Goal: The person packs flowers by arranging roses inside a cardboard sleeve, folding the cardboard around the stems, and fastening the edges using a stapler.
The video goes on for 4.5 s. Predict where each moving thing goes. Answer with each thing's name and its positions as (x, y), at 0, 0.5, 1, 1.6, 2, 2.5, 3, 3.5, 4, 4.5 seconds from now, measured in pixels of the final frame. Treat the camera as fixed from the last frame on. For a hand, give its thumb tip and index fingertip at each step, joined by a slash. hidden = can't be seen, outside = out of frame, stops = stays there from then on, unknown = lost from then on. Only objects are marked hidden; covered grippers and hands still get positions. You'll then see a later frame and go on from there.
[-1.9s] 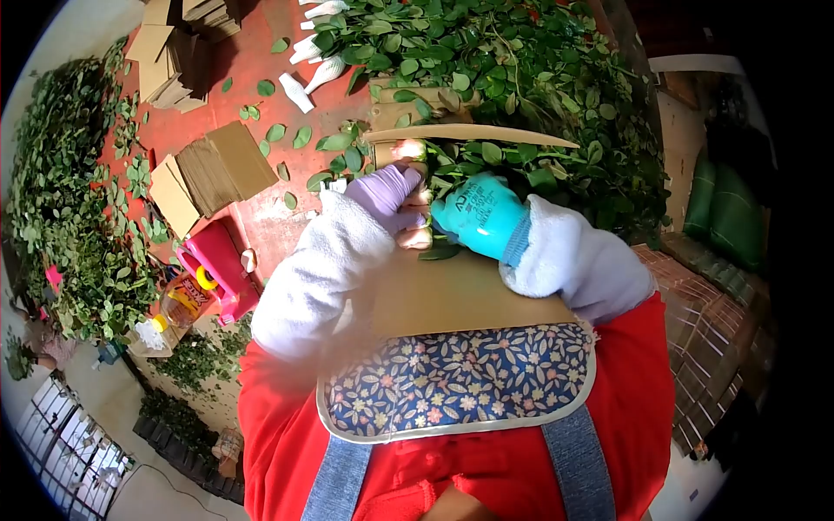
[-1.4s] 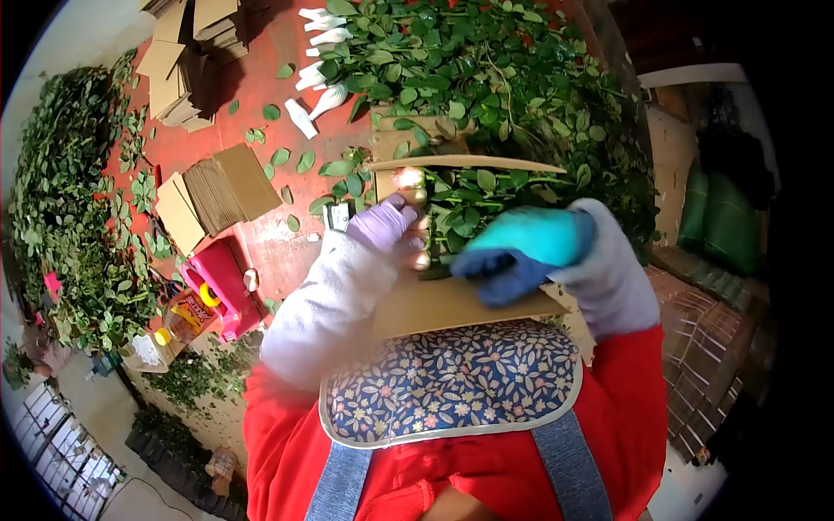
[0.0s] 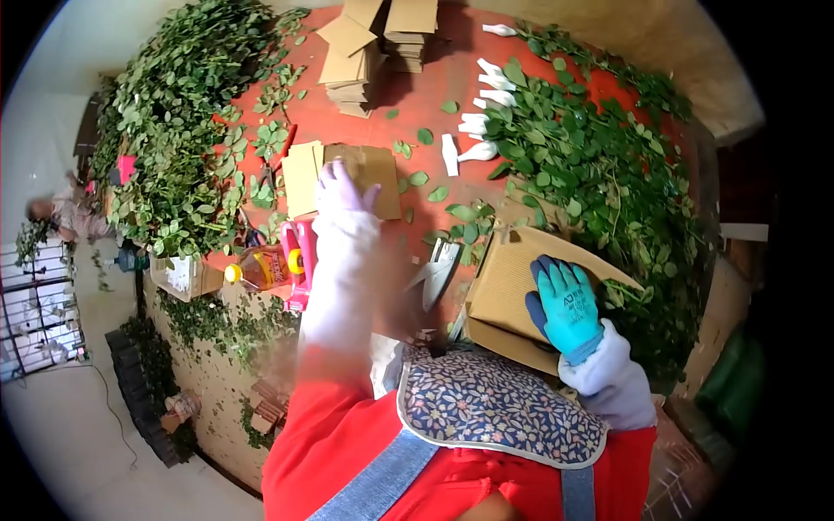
large corrugated cardboard sleeve: (524, 297) (526, 296) (549, 300) (535, 294) (526, 296) (520, 293) (521, 294) (536, 311) (547, 308) (547, 308)
small cardboard divider: hidden (348, 178) (526, 293) (502, 298) (497, 294) (498, 289) (498, 287) (516, 289) (531, 287) (531, 287)
left hand: (378, 191)/(346, 166) (355, 189)/(334, 169) (504, 291)/(505, 275) (490, 281)/(482, 273) (482, 282)/(474, 274) (483, 279)/(473, 274) (484, 277)/(473, 269) (519, 300)/(538, 255) (521, 307)/(532, 265) (515, 309)/(527, 270)
right hand: (536, 296)/(539, 265) (537, 296)/(539, 266) (553, 303)/(548, 283) (510, 322)/(517, 273) (507, 319)/(515, 272) (507, 316)/(516, 270) (511, 316)/(522, 270) (510, 320)/(526, 284) (611, 274)/(609, 251) (570, 159)/(566, 149)

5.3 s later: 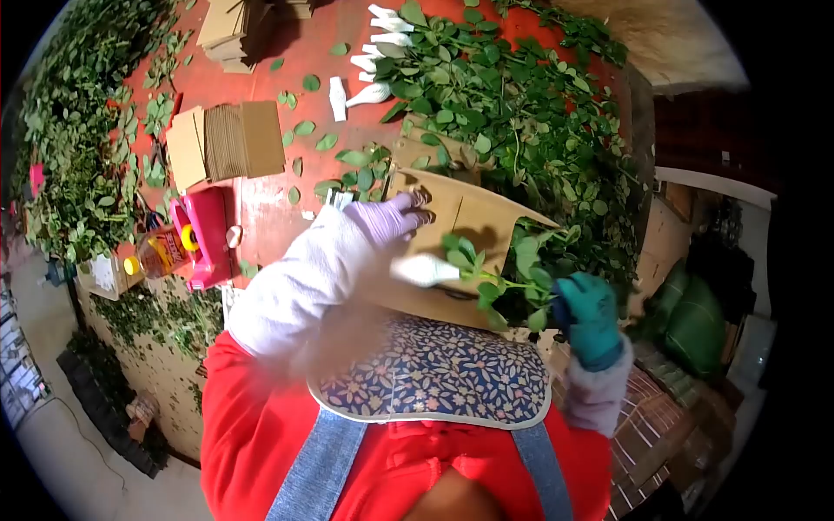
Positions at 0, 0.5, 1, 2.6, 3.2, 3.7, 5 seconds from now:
long-stemmed pink rose: (528, 285) (494, 300) (492, 298) (492, 298) (492, 298) (492, 298) hidden
long-stemmed pink rose: hidden hidden hidden (713, 154) (500, 271) (497, 283) (497, 283)
left hand: (402, 237)/(426, 219) (399, 275)/(424, 215) (412, 286)/(434, 221) (404, 288)/(425, 213) (402, 268)/(424, 191) (401, 281)/(420, 246) (405, 286)/(416, 247)
right hand: (561, 301)/(557, 287) (508, 312)/(506, 302) (579, 250)/(578, 247) (716, 181)/(714, 164) (523, 288)/(521, 276) (566, 247)/(557, 248) (510, 117)/(508, 99)

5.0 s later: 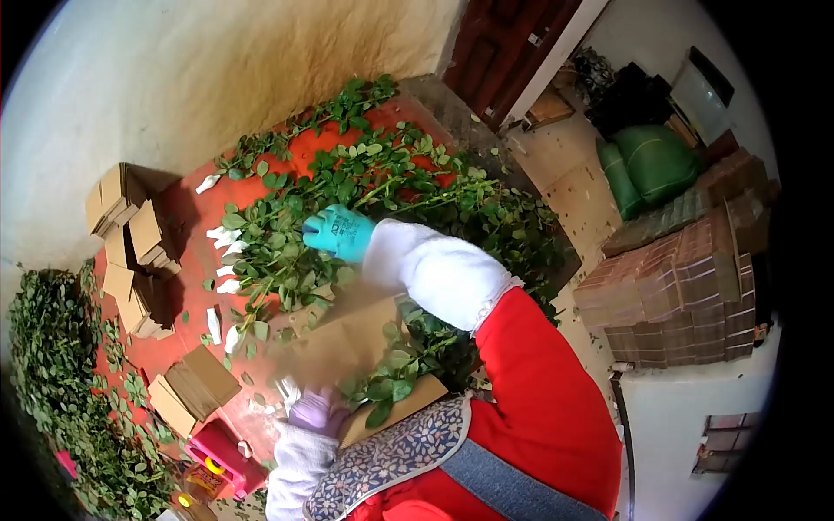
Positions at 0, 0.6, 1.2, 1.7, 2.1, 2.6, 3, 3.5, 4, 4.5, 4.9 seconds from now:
long-stemmed pink rose: (345, 237) (280, 244) (314, 135) (404, 348) (424, 334) (404, 341) stops
long-stemmed rose with white net: hidden hidden hidden hidden hidden hidden (309, 196) (310, 196) (289, 164) (293, 144) (293, 144)
long-stemmed pink rose: hidden hidden hidden hidden hidden hidden hidden hidden hidden (330, 237) (315, 207)
white mesh bud net: hidden hidden hidden hidden hidden hidden hidden hidden hidden (230, 271) (192, 265)
white mesh bud net: hidden (105, 333) (246, 359) (327, 363) hidden hidden hidden hidden hidden hidden hidden
left hand: (349, 414)/(334, 386) (349, 413)/(336, 383) (340, 409)/(331, 389) (343, 406)/(338, 387) (345, 411)/(336, 380) (342, 410)/(332, 376) (338, 402)/(332, 380) (334, 386)/(327, 378) (333, 394)/(332, 375) (346, 410)/(332, 385) (350, 416)/(332, 382)
right hand: (327, 247)/(314, 238) (300, 239)/(290, 219) (360, 141)/(351, 128) (459, 320)/(451, 317) (455, 326)/(454, 321) (432, 256)/(426, 255) (308, 200)/(299, 197) (303, 199)/(289, 191) (275, 158)/(262, 154) (314, 238)/(317, 235) (314, 206)/(307, 203)

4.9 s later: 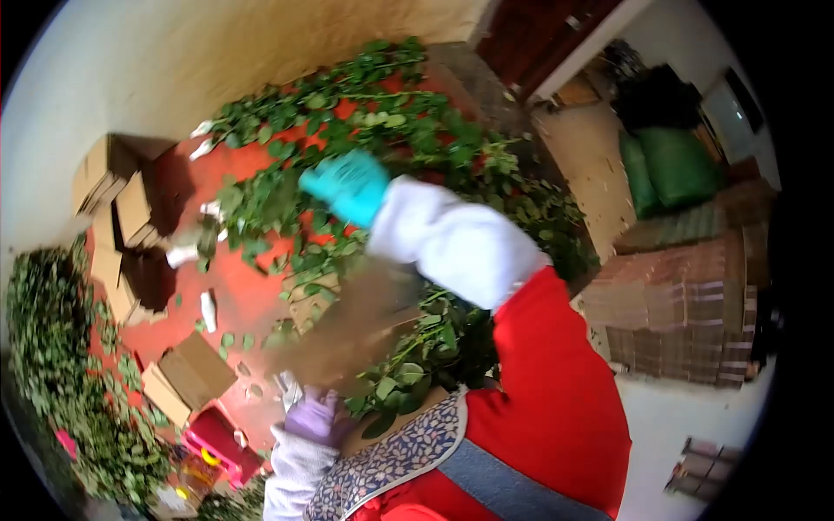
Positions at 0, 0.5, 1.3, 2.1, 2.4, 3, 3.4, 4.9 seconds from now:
long-stemmed pink rose: (326, 193) (346, 211) hidden (333, 261) stops
long-stemmed rose with white net: hidden (324, 170) (341, 178) (307, 113) (295, 76) stops
long-stemmed pink rose: hidden hidden hidden (331, 237) (331, 237) (284, 205) (237, 360) (415, 335)
white mesh bud net: (182, 254) (238, 285) (245, 294) stops
white mesh bud net: hidden hidden hidden (234, 278) (234, 278) (221, 275) (203, 416) (336, 341)
right hand: (324, 190)/(316, 186) (353, 194)/(337, 193) (320, 193)/(309, 185) (303, 116)/(297, 114) (285, 170)/(287, 171) (317, 200)/(293, 194) (290, 318)/(254, 307) (441, 347)/(437, 342)

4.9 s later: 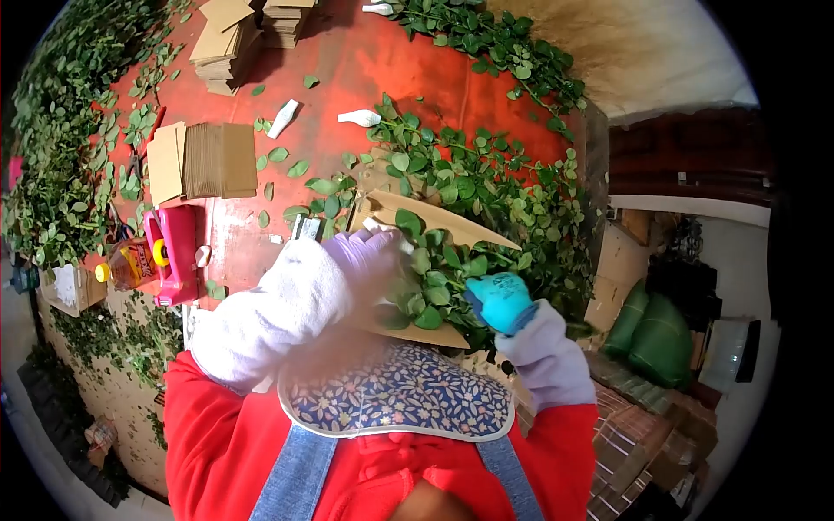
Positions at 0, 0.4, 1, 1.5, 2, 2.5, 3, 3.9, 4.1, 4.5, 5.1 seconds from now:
long-stemmed pink rose: (463, 159) (463, 159) (455, 149) (559, 209) (459, 248) (479, 253) (455, 245) stops
long-stemmed pink rose: (469, 274) (474, 272) (447, 260) stops
white mesh bud net: (361, 117) (361, 117) (364, 122) (448, 178) (364, 218) (404, 225) (400, 216) (371, 209) (329, 243) hidden hidden
left hand: (368, 302)/(388, 254) (371, 304)/(398, 263) (383, 279)/(388, 257) (369, 306)/(391, 262) (371, 299)/(381, 253) (380, 300)/(387, 245) (371, 301)/(386, 257) (353, 225)/(360, 221) (332, 233)/(338, 210) (383, 226)/(372, 220) (342, 239)/(337, 234)
right hand: (477, 300)/(476, 293) (485, 289)/(486, 286) (418, 142)/(422, 134) (540, 223)/(547, 201) (451, 252)/(447, 234) (468, 264)/(477, 243) (427, 244)/(430, 232) (429, 249)/(433, 220) (429, 247)/(434, 223) (425, 258)/(424, 242) (420, 271)/(421, 254)

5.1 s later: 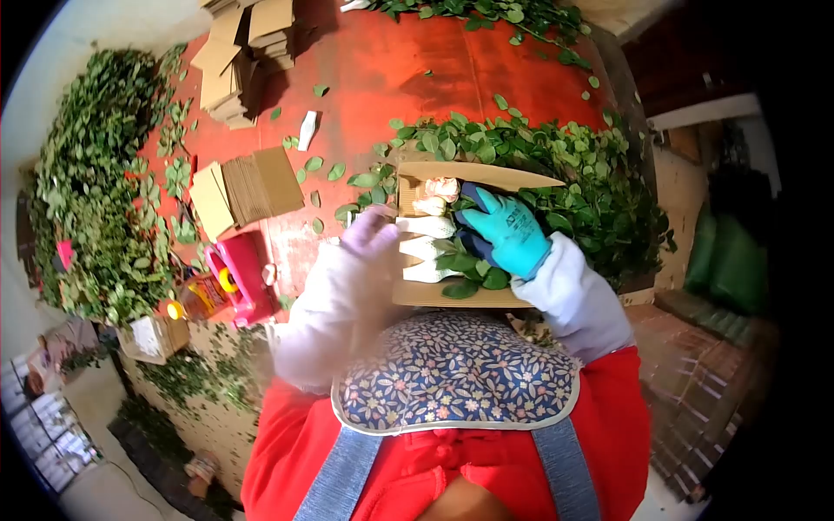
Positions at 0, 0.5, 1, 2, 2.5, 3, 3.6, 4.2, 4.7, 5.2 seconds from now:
long-stemmed pink rose: (482, 232) (482, 232) (482, 232) (482, 232) (482, 232) (482, 232) (484, 233) (495, 235) (490, 247) (509, 257)
left hand: (388, 223)/(383, 219) (400, 224)/(392, 224) (409, 248)/(399, 250) (414, 276)/(408, 271) (303, 347)/(301, 349) (376, 296)/(385, 279) (422, 274)/(429, 252) (430, 261)/(426, 257) (422, 265)/(425, 258) (426, 263)/(437, 251)
right hand: (470, 235)/(466, 218) (473, 233)/(467, 223) (471, 258)/(462, 246) (464, 275)/(459, 269) (463, 273)/(468, 271) (460, 273)/(468, 269) (462, 243)/(461, 226) (485, 248)/(474, 222) (478, 256)/(463, 235) (493, 261)/(482, 253)

